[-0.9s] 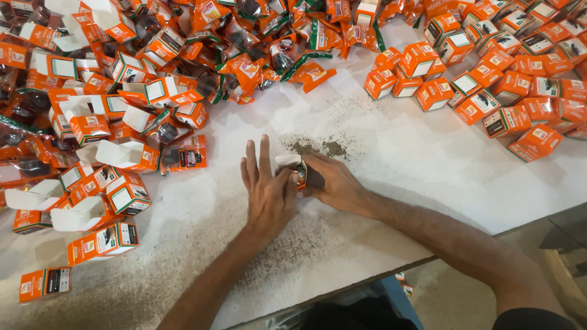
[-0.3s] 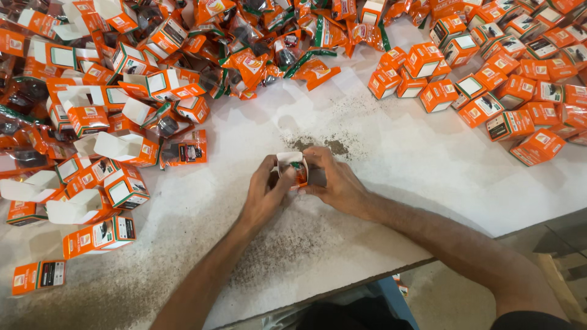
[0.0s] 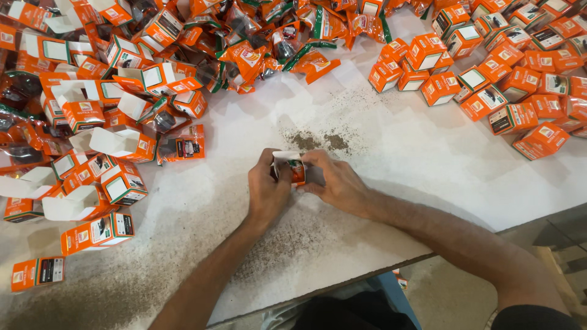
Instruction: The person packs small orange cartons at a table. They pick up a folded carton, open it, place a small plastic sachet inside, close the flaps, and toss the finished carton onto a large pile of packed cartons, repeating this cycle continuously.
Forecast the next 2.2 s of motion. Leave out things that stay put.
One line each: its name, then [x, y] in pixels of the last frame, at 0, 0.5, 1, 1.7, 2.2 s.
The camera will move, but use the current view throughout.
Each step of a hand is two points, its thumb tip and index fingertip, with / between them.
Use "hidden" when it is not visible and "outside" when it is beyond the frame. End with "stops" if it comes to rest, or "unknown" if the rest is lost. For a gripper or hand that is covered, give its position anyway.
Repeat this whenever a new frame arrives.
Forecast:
left hand: [286, 164]/[288, 160] [284, 166]/[289, 162] [290, 185]/[290, 172] [292, 183]/[290, 177] [297, 193]/[294, 184]
right hand: [302, 189]/[305, 156] [304, 189]/[295, 166] [302, 187]/[309, 164] [305, 186]/[298, 173] [306, 186]/[298, 174]

